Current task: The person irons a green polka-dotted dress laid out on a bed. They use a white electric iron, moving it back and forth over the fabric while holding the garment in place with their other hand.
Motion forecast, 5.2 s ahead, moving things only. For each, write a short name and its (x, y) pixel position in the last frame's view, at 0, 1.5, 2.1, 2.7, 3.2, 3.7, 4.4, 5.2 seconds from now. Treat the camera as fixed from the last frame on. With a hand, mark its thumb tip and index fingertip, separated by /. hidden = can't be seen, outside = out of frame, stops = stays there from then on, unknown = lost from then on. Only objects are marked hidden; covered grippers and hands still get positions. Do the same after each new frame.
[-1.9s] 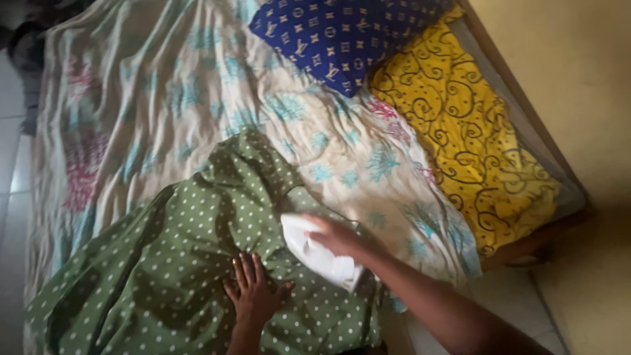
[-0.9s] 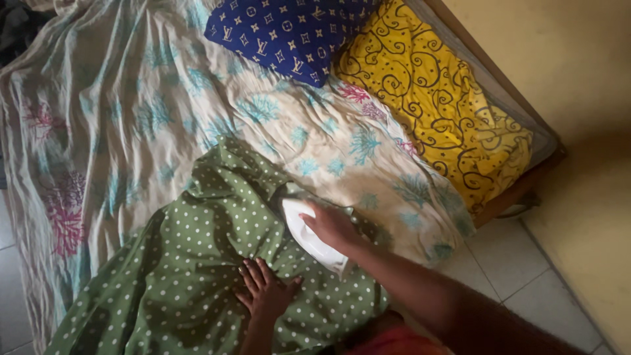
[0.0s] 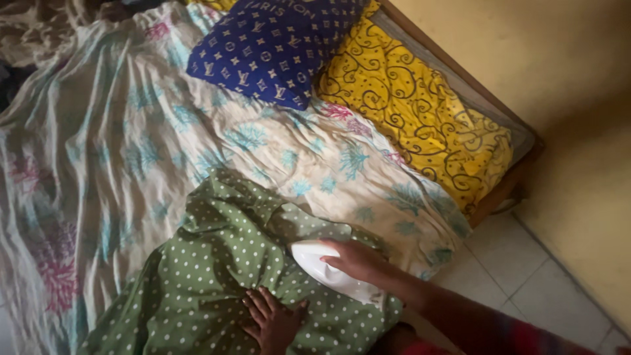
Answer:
white electric iron: (335, 270) (331, 273) (346, 290) (316, 266) (325, 269) (340, 273) (331, 272) (317, 262)
right hand: (324, 261)/(321, 240) (316, 260)/(310, 243) (341, 279)/(330, 262) (302, 251)/(300, 238) (309, 257)/(304, 242) (329, 263)/(320, 247) (318, 258)/(311, 242) (302, 247)/(300, 232)

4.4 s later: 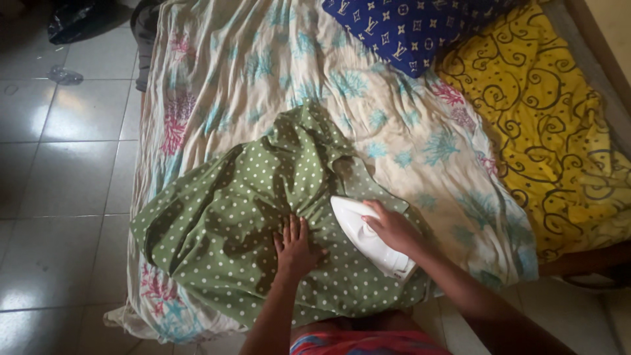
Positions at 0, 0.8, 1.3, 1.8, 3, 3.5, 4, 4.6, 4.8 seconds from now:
white electric iron: (371, 237) (363, 223) (361, 219) (376, 262) (380, 261) (372, 221) (375, 215) (392, 255) (370, 242)
left hand: (326, 251)/(300, 217) (330, 252)/(299, 219) (328, 256)/(301, 219) (318, 261)/(283, 234) (317, 257)/(282, 233) (327, 249)/(298, 217) (321, 253)/(297, 221) (320, 262)/(278, 238) (320, 255)/(284, 226)
right hand: (365, 218)/(367, 202) (356, 202)/(362, 189) (351, 195)/(358, 182) (371, 252)/(366, 233) (375, 247)/(375, 223) (364, 196)/(371, 182) (363, 192)/(369, 179) (378, 241)/(370, 219) (361, 226)/(360, 208)

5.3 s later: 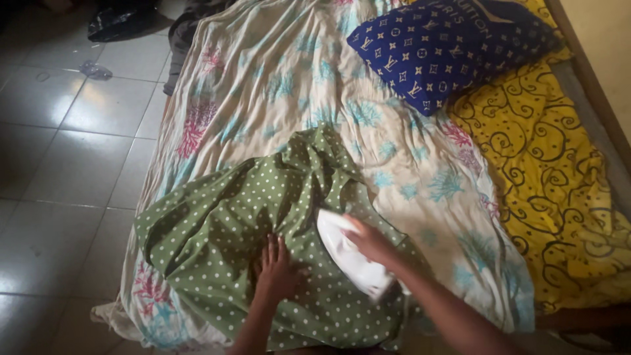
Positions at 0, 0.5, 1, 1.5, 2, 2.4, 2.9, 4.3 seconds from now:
white electric iron: (354, 252) (367, 279) (350, 248) (387, 297) (342, 277) (340, 268) (354, 282) (398, 243)
left hand: (308, 271)/(279, 234) (298, 281)/(261, 248) (303, 284)/(266, 252) (311, 293)/(274, 260) (311, 292)/(274, 260) (312, 286)/(276, 256) (302, 281)/(269, 250) (311, 282)/(277, 250)
right hand: (347, 235)/(347, 219) (361, 266)/(359, 246) (341, 227)/(344, 213) (383, 288)/(370, 265) (332, 265)/(330, 244) (330, 253)/(328, 235) (356, 281)/(347, 260) (394, 221)/(398, 209)

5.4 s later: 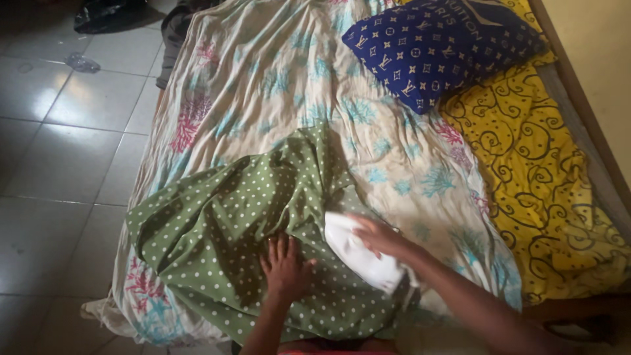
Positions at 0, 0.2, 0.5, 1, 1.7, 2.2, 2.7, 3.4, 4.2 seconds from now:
white electric iron: (363, 251) (383, 276) (355, 265) (343, 226) (358, 252) (371, 279) (404, 233) (347, 261) (369, 287)
left hand: (313, 262)/(288, 236) (307, 259)/(283, 233) (311, 255)/(283, 227) (313, 257)/(284, 230) (316, 257)/(285, 230) (303, 250)/(302, 232) (313, 264)/(289, 231) (304, 259)/(286, 234) (298, 263)/(279, 235)
right hand: (355, 232)/(352, 216) (379, 263)/(371, 244) (351, 250)/(351, 233) (337, 199)/(344, 186) (349, 235)/(344, 216) (363, 271)/(355, 247) (398, 215)/(404, 200) (346, 247)/(350, 229) (366, 276)/(360, 253)

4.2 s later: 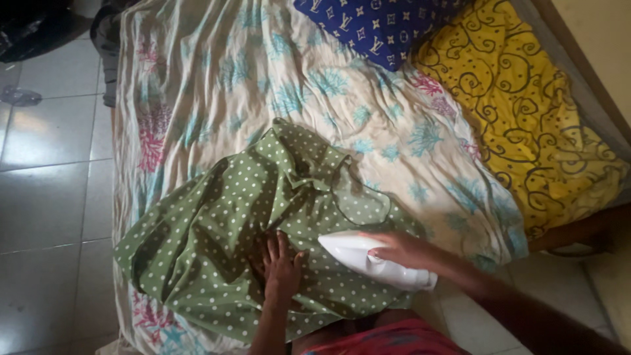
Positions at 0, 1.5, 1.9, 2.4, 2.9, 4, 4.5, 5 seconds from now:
white electric iron: (377, 259) (384, 261) (375, 260) (395, 259) (360, 253) (357, 230) (391, 252) (365, 213)
left hand: (304, 253)/(278, 230) (312, 264)/(294, 243) (308, 286)/(302, 274) (298, 267)/(281, 248) (296, 266)/(276, 247) (306, 258)/(277, 244) (330, 259)/(308, 231) (329, 258)/(304, 231)
right hand: (372, 250)/(361, 229) (373, 251)/(357, 232) (365, 255)/(355, 239) (383, 253)/(384, 238) (346, 248)/(349, 236) (348, 211)/(341, 196) (387, 240)/(383, 220) (355, 189)/(357, 176)

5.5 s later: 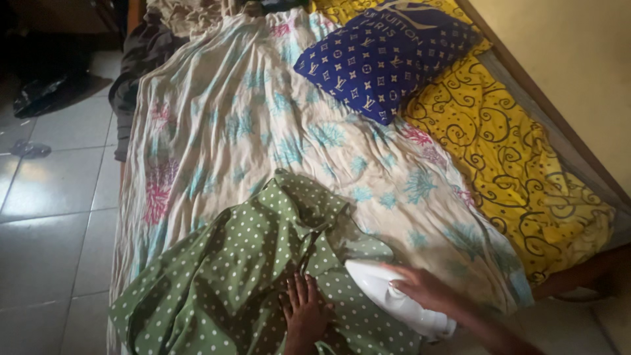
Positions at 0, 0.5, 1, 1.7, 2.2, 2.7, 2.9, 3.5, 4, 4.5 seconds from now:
white electric iron: (399, 297) (378, 270) (367, 314) (366, 268) (369, 257) (368, 271) (372, 296) (362, 264) (386, 296) (379, 273)
right hand: (394, 285)/(384, 266) (368, 244)/(373, 235) (362, 295)/(362, 273) (358, 244)/(363, 230) (360, 229)/(369, 215) (364, 268)/(361, 242) (362, 279)/(364, 257) (349, 244)/(352, 228) (383, 282)/(381, 261) (368, 249)/(369, 234)

